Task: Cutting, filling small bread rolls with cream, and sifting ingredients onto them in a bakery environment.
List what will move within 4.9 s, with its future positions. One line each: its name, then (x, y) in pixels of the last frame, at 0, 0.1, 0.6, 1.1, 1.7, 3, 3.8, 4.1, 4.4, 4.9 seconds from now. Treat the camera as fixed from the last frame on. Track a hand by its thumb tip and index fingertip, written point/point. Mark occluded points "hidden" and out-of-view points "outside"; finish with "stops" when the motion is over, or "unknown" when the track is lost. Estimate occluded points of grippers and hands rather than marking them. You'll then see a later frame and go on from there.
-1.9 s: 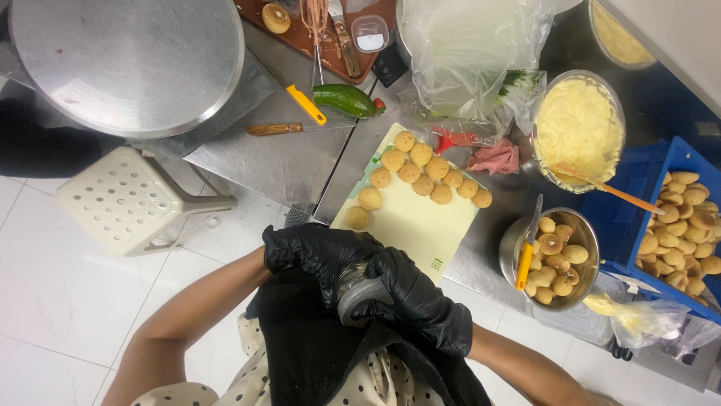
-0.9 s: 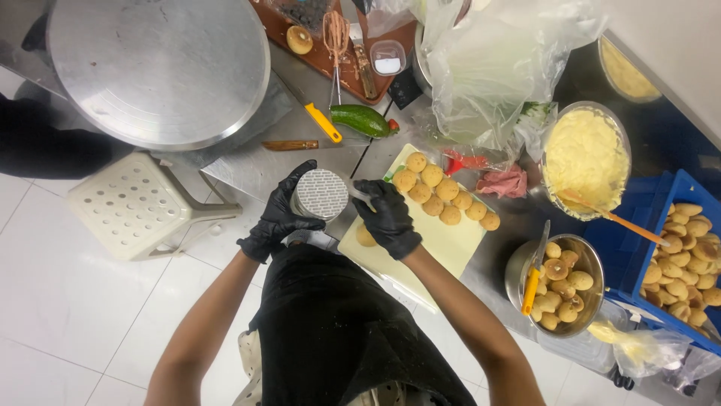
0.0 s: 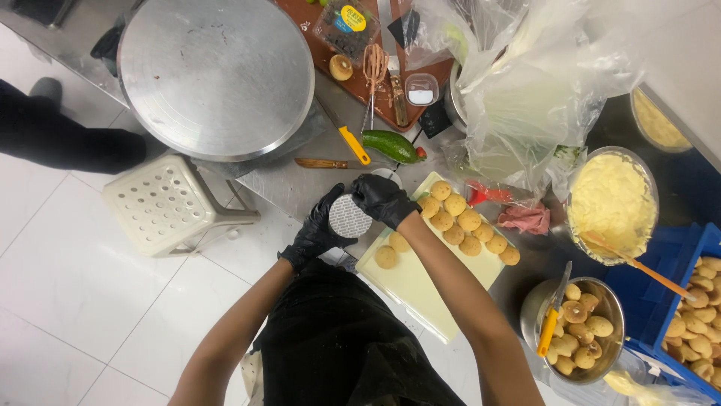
left hand: (355, 245)/(338, 188) (356, 243)/(340, 190) (354, 244)/(334, 187) (347, 212)/(344, 188) (347, 211)/(348, 189) (363, 235)/(349, 185) (365, 230)/(342, 182) (363, 231)/(343, 181) (362, 225)/(344, 182) (375, 232)/(348, 181)
right hand: (353, 199)/(354, 194) (352, 199)/(356, 196) (358, 204)/(357, 196) (356, 213)/(363, 196) (355, 210)/(360, 194) (366, 212)/(373, 217) (361, 210)/(373, 207) (360, 211)/(370, 207) (361, 212)/(372, 209) (391, 204)/(390, 203)

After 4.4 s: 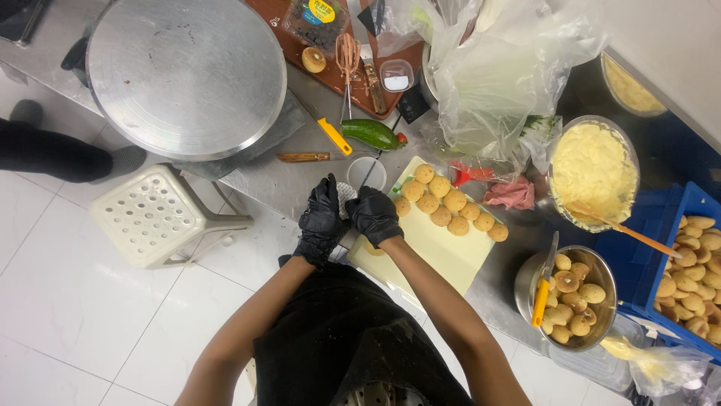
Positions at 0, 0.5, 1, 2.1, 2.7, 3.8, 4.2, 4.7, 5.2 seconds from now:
right hand: (349, 204)/(360, 201) (378, 193)/(377, 193) (377, 186)/(382, 180) (367, 202)/(370, 198) (368, 196)/(374, 193) (357, 206)/(353, 181) (360, 200)/(352, 183) (364, 205)/(356, 191) (363, 207)/(350, 189)

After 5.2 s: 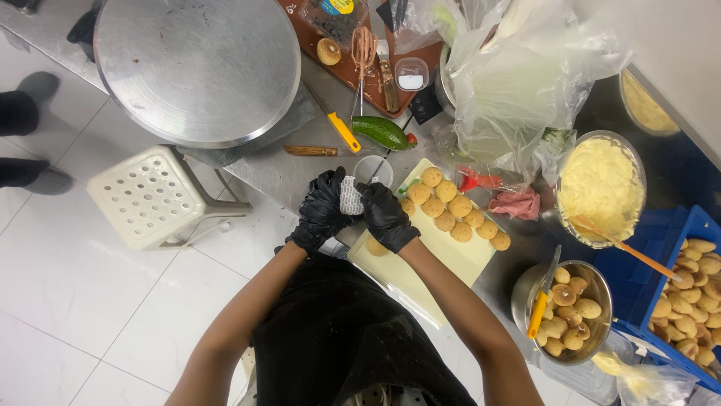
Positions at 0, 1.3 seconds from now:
right hand: (369, 203)/(357, 183) (382, 195)/(378, 194)

